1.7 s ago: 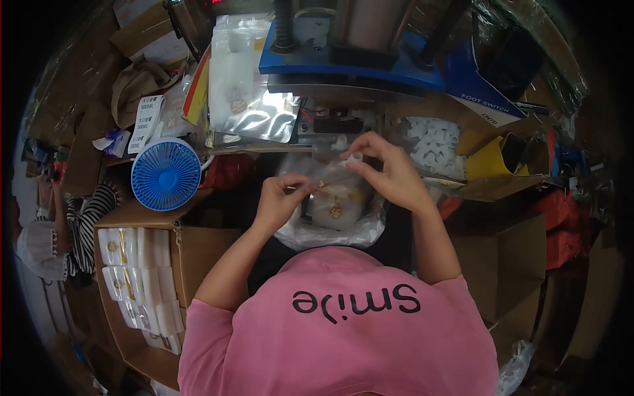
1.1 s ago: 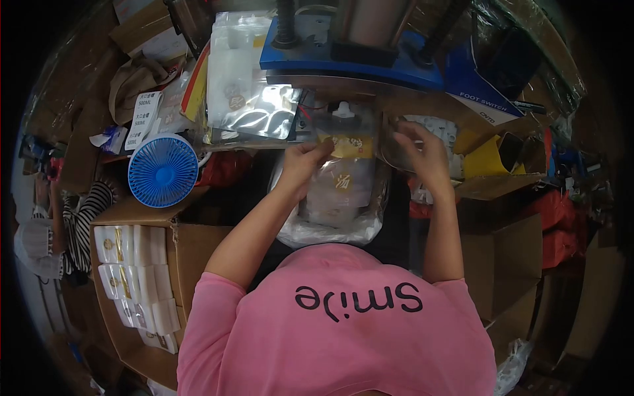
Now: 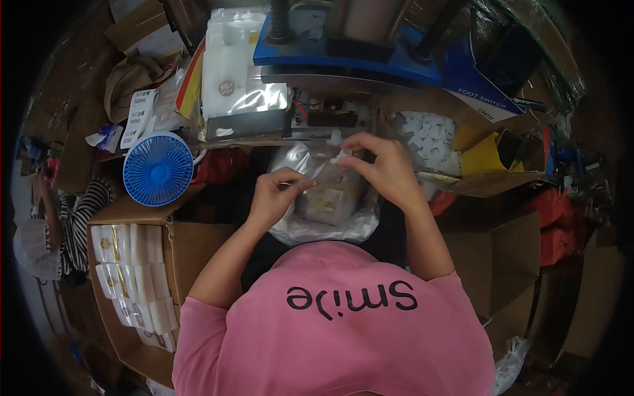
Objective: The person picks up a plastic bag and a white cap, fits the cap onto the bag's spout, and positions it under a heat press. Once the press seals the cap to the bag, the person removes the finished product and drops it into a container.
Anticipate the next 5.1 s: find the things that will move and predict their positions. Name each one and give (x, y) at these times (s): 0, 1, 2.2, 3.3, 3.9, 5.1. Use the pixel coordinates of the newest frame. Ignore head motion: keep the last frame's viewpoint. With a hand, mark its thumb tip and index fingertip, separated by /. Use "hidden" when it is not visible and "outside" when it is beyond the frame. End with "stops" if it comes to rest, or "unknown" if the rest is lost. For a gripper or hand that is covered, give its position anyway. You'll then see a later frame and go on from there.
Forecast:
clear plastic bag with gold label: (312, 168) (334, 150) hidden hidden hidden hidden
clear plastic bag with gold label: (245, 71) (243, 81) (333, 155) hidden hidden hidden
clear plastic bag with gold label: hidden hidden (242, 73) (329, 166) (333, 144) hidden
white spout cap: hidden hidden (395, 132) (336, 120) hidden hidden
clear plastic bag with gold label: hidden hidden hidden (246, 82) (242, 83) (339, 152)
left hand: (308, 185)/(307, 181) (267, 129)/(252, 105) (320, 130)/(322, 135) (315, 151)/(317, 155) (271, 124)/(252, 100) (320, 128)/(325, 136)
right hand: (347, 162)/(348, 146) (401, 141)/(402, 131) (397, 136)/(395, 125) (369, 132)/(371, 118) (407, 144)/(410, 126) (403, 129)/(407, 118)

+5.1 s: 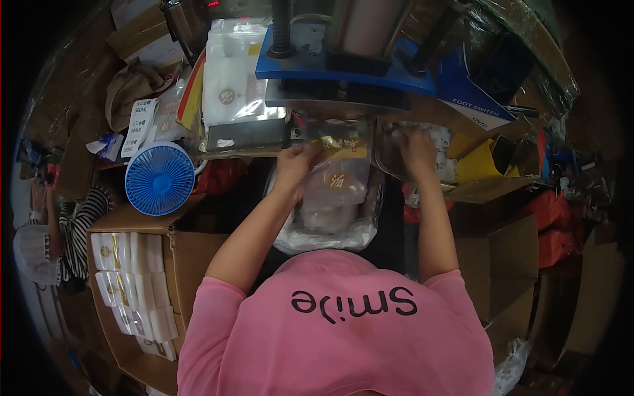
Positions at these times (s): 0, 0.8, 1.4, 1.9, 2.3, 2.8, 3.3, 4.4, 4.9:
clear plastic bag with gold label: (244, 81) (286, 163) (331, 194) (338, 166) (333, 157) (333, 157) hidden hidden hidden
white spout cap: hidden (356, 148) (350, 165) (333, 119) (333, 127) (333, 137) hidden hidden hidden
clear plastic bag with gold label: hidden (244, 86) (244, 86) (244, 86) (239, 85) (298, 163) (334, 172) (325, 170) hidden
white spout cap: hidden hidden hidden hidden hidden (361, 151) (335, 122) hidden hidden
clear plastic bag with gold label: hidden hidden hidden hidden hidden (246, 91) (246, 91) (317, 189) (338, 165)
left hand: (319, 139)/(324, 148) (288, 172)/(288, 169) (319, 183)/(321, 179) (319, 139)/(324, 144) (267, 127)/(255, 109) (297, 178)/(296, 175) (324, 158)/(323, 164) (308, 191)/(310, 188) (323, 138)/(328, 144)
right hand: (400, 139)/(403, 128) (362, 153)/(359, 138) (355, 167)/(348, 154) (426, 152)/(432, 143) (400, 154)/(400, 143) (368, 154)/(370, 137) (378, 138)/(381, 125) (339, 175)/(335, 163) (407, 167)/(411, 158)

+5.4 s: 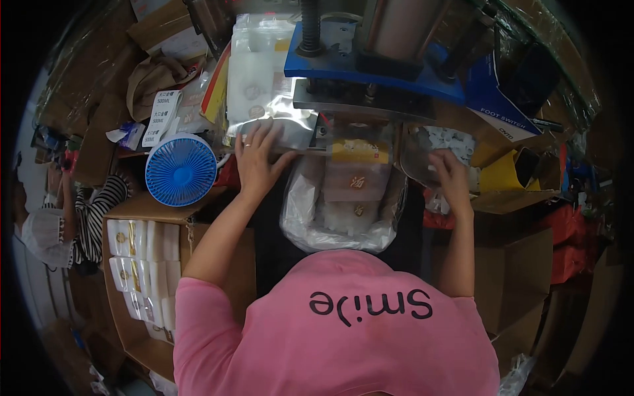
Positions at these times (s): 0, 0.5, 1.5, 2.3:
clear plastic bag with gold label: (270, 101) (344, 184) (359, 169) (354, 171)
white spout cap: hidden (362, 167) hidden (358, 138)
left hand: (289, 153)/(279, 126) (330, 190)/(330, 186) (344, 141)/(348, 148) (270, 96)/(249, 75)
right hand: (431, 162)/(430, 155) (365, 172)/(364, 159) (444, 160)/(451, 155) (444, 158)/(443, 153)

